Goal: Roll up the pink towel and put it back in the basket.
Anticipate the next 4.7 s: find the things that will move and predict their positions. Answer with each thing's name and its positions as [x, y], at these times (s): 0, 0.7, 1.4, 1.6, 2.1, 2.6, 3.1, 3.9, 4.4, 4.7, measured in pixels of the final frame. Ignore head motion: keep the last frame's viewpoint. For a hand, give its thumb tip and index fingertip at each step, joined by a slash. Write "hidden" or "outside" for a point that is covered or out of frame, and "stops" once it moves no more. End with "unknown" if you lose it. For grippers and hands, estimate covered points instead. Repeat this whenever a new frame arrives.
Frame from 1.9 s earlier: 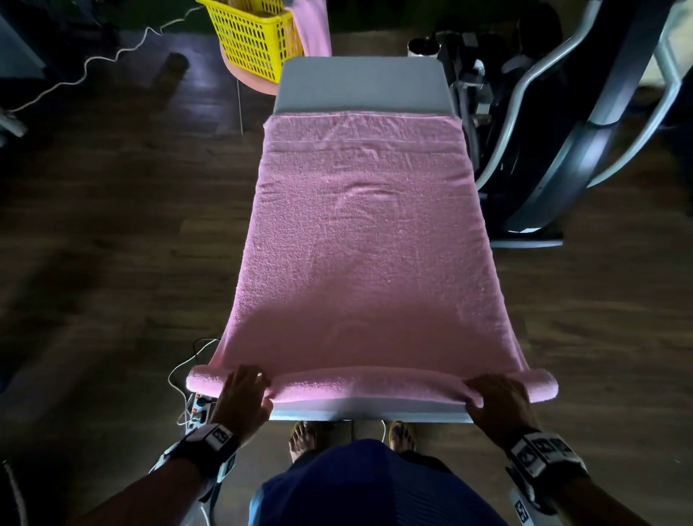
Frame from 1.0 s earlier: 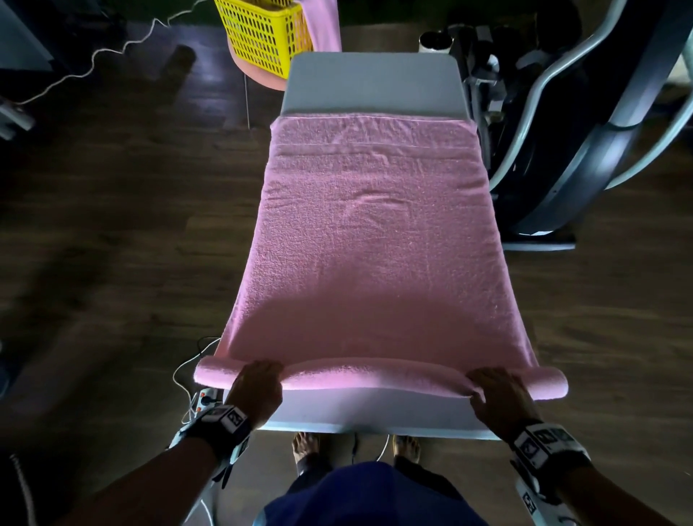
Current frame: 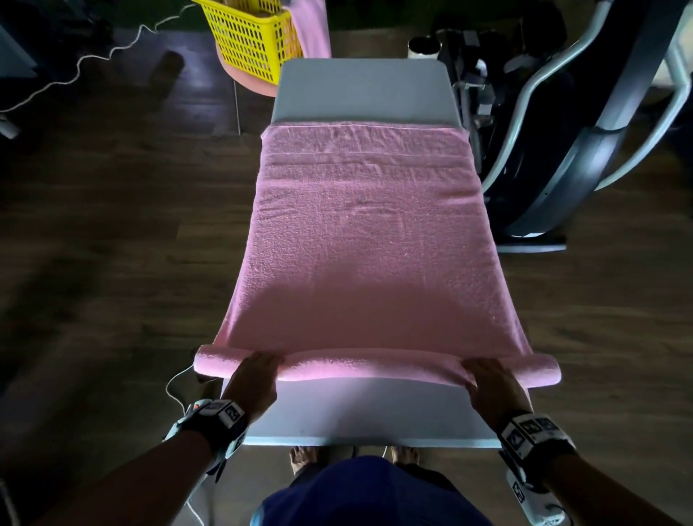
pink towel: [371, 260] [373, 275] [373, 264] [374, 276] [376, 284] [376, 278] [373, 304] [375, 300] [376, 308] [377, 324]
left hand: [265, 388]/[280, 373] [271, 396]/[276, 376] [286, 378]/[274, 359] [287, 399]/[281, 384] [279, 409]/[278, 387] [281, 399]/[284, 376] [285, 414]/[273, 413] [285, 368]/[283, 356] [283, 374]/[282, 360] [289, 416]/[287, 391]
right hand: [474, 405]/[464, 380] [478, 392]/[469, 384] [463, 382]/[470, 354] [472, 415]/[469, 385] [476, 407]/[477, 378] [480, 397]/[482, 356] [470, 408]/[473, 386] [480, 363]/[476, 347] [480, 373]/[471, 343] [465, 399]/[471, 377]

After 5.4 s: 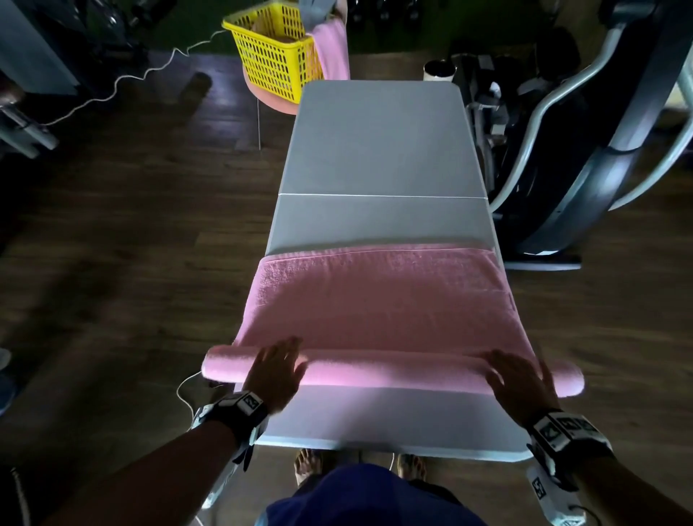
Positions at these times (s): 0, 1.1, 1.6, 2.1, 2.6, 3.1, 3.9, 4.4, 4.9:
pink towel: [387, 323] [386, 332] [386, 338] [387, 336] [386, 305] [384, 309] [383, 341] hidden hidden
left hand: [300, 374]/[292, 366] [313, 374]/[300, 336] [304, 365]/[294, 348] [304, 357]/[296, 327] [290, 315]/[286, 285] [351, 346]/[338, 346] [362, 454]/[367, 423] unknown
right hand: [483, 370]/[481, 349] [468, 371]/[478, 339] [470, 359]/[475, 334] [465, 354]/[471, 327] [466, 317]/[474, 286] [416, 353]/[441, 348] [372, 381]/[409, 329] unknown

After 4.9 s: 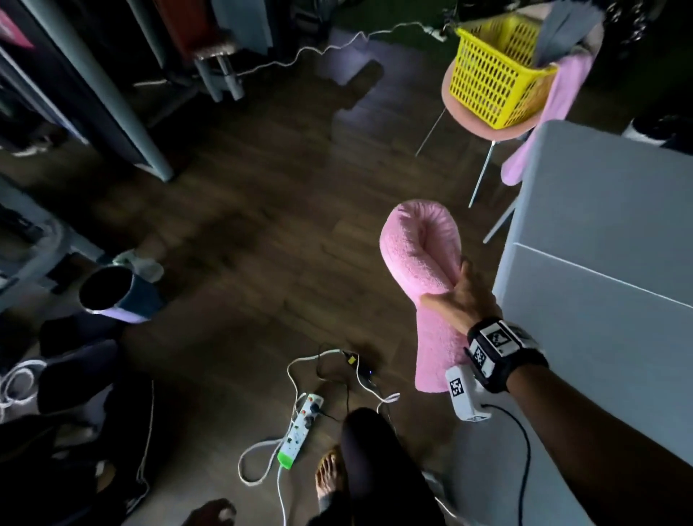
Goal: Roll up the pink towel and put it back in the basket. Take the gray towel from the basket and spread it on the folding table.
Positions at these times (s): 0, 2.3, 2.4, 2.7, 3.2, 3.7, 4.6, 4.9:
pink towel: [554, 106] [554, 106] [554, 106] [554, 106] [554, 106] [542, 105] outside outside

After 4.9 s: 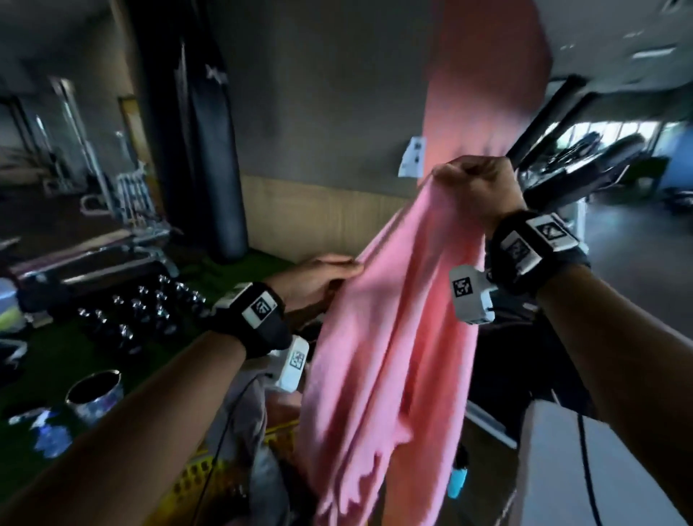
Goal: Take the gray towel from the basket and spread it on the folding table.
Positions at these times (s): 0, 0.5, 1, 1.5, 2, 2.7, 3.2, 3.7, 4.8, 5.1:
pink towel: [392, 352] [475, 402] [581, 368] outside outside outside [458, 518] outside outside outside
left hand: [366, 274]/[375, 278] [524, 224]/[511, 237] [646, 162]/[615, 179] [495, 480]/[494, 491] [450, 450]/[437, 467] [480, 442]/[479, 460] [446, 388]/[458, 404] [472, 421]/[484, 429] [485, 425]/[496, 442] [475, 396]/[480, 413]
right hand: [435, 171]/[440, 190] [541, 256]/[529, 257] [622, 176]/[635, 189] [496, 480]/[490, 492] [486, 500]/outside [472, 425]/[473, 446] [471, 413]/[493, 446] [472, 379]/[472, 400] [483, 406]/[486, 433] [484, 392]/[485, 419]

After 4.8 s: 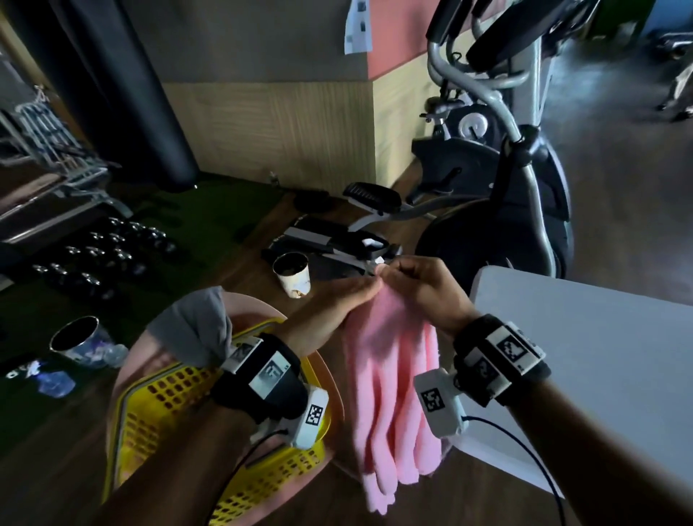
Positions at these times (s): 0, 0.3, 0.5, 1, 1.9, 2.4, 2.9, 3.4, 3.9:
pink towel: [392, 385] [386, 373] [382, 361] [362, 328] [364, 307] [366, 304] [347, 289] [345, 296] [357, 292]
left hand: [381, 283]/[394, 297] [372, 258]/[384, 275] [363, 230]/[376, 244] [342, 184]/[362, 202] [331, 161]/[346, 177] [357, 187]/[372, 198] [333, 171]/[348, 194] [345, 183]/[360, 194] [338, 157]/[363, 150]
right hand: [380, 266]/[385, 291] [376, 251]/[385, 278] [362, 222]/[371, 252] [357, 176]/[387, 208] [354, 196]/[375, 231] [355, 152]/[374, 197] [351, 194]/[360, 229] [352, 178]/[347, 182] [333, 163]/[333, 158]

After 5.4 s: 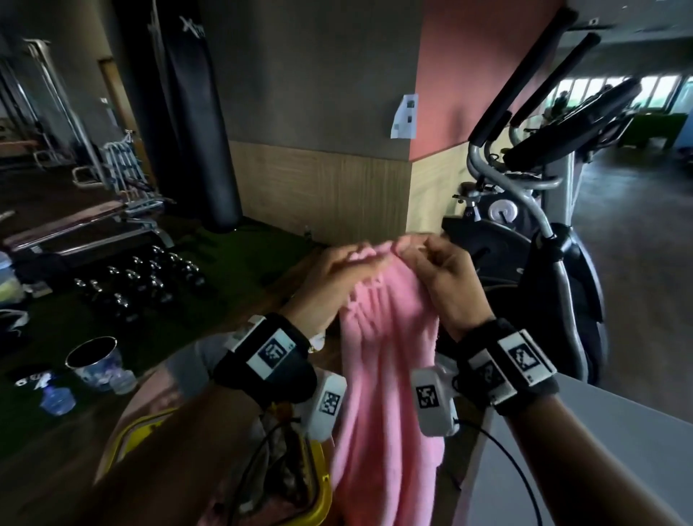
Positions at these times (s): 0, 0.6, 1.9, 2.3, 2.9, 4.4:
pink towel: [390, 385] [397, 381] [412, 339] [477, 408] [610, 469] outside
left hand: [387, 254]/[387, 265] [409, 265]/[404, 266] [376, 300]/[375, 309] [464, 425]/[454, 444] outside outside
right hand: [400, 249]/[396, 248] [423, 260]/[416, 263] [462, 237]/[461, 231] [524, 333]/[518, 337] outside outside

